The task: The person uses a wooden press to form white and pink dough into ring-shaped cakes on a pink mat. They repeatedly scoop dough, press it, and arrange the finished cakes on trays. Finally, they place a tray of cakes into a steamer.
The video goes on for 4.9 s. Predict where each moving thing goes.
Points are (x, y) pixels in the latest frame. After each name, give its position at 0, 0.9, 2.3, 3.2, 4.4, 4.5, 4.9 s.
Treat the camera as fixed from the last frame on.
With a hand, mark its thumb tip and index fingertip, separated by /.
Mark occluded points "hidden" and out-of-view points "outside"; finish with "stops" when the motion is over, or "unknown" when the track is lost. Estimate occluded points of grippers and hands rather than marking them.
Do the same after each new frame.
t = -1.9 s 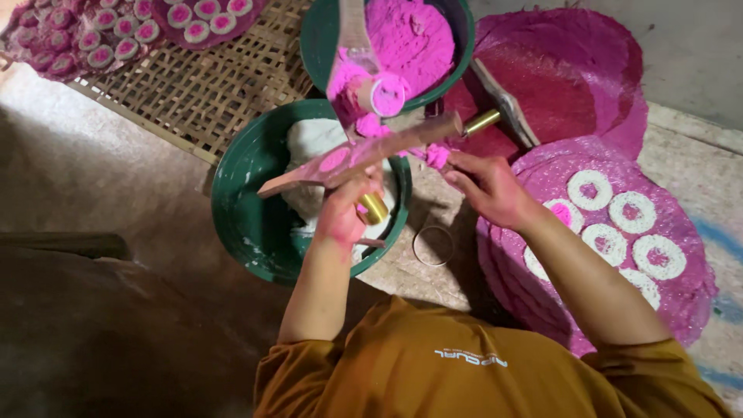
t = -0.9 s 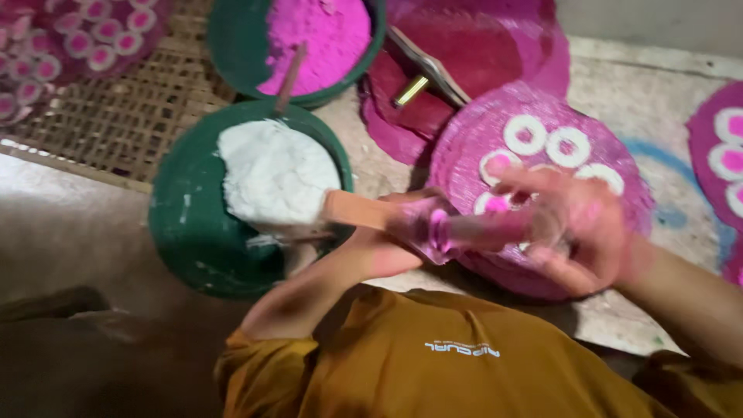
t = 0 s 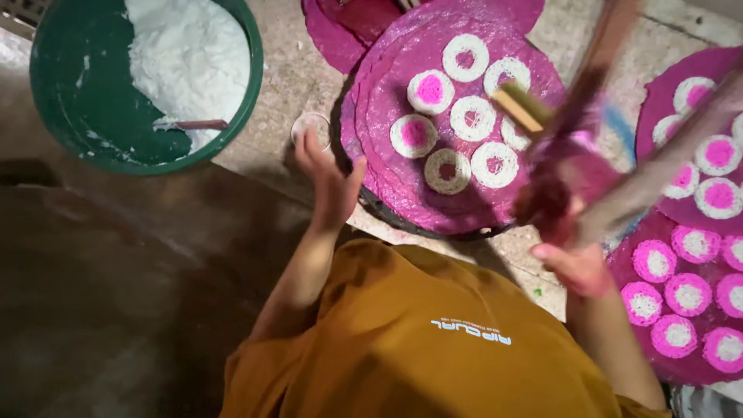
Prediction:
wooden dough press with pink-stained barrel: (575, 163) (510, 164) (463, 157) (499, 159) (519, 137) (508, 134) (505, 131)
round tray stacked with pink mats and ring cakes: (450, 122) (452, 138) (436, 114) stops
left hand: (365, 158)/(313, 126) (388, 42)/(410, 34) (341, 55)/(372, 44) (402, 55)/(430, 55) (431, 33)/(455, 36) (424, 37)/(445, 45) (421, 23)/(448, 34)
right hand: (533, 254)/(546, 186) (544, 200)/(479, 194) (485, 163)/(456, 194) (529, 179)/(497, 202) (553, 149)/(546, 189) (538, 156)/(532, 187) (537, 146)/(530, 161)

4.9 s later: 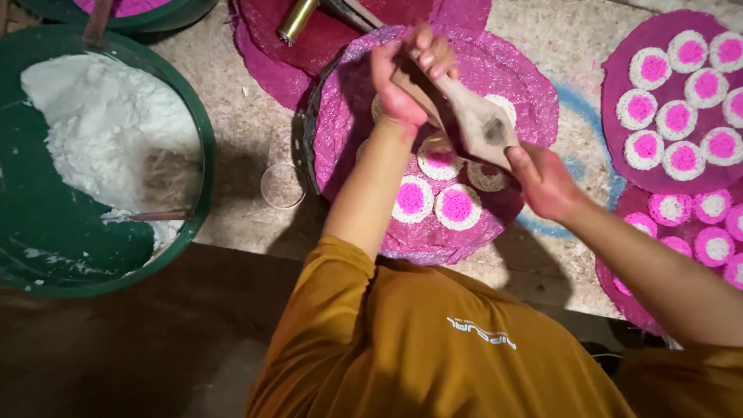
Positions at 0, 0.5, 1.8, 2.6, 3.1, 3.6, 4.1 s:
wooden dough press with pink-stained barrel: (471, 122) (522, 133) (520, 107) outside outside stops
left hand: (391, 34)/(422, 44) (456, 42)/(477, 62) (446, 19)/(465, 42) (294, 190)/(288, 176) (380, 156)/(381, 134) (618, 358)/(642, 345) outside
right hand: (519, 146)/(508, 157) (581, 158)/(572, 191) (560, 126)/(558, 141) (446, 28)/outside (612, 196)/(627, 180) outside outside

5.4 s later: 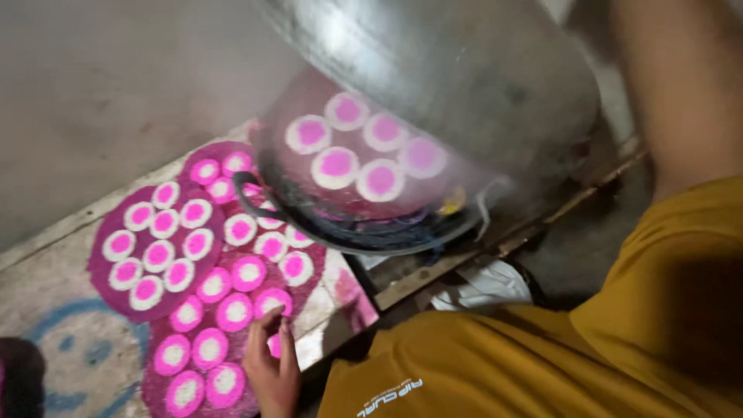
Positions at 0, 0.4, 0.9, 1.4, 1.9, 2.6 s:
large metal steamer lid: (447, 81) (600, 67) (531, 63) (518, 91) (523, 106) (526, 111)
left hand: (283, 325)/(279, 311) (321, 293)/(314, 278) (355, 310)/(346, 295) (372, 322)/(362, 308) (368, 313)/(360, 300) (238, 207)/(261, 203)
right hand: (484, 21)/(499, 29) outside/(620, 12) (543, 18)/(536, 22) (536, 45)/(543, 60) (538, 67)/(538, 78) (554, 214)/(510, 230)

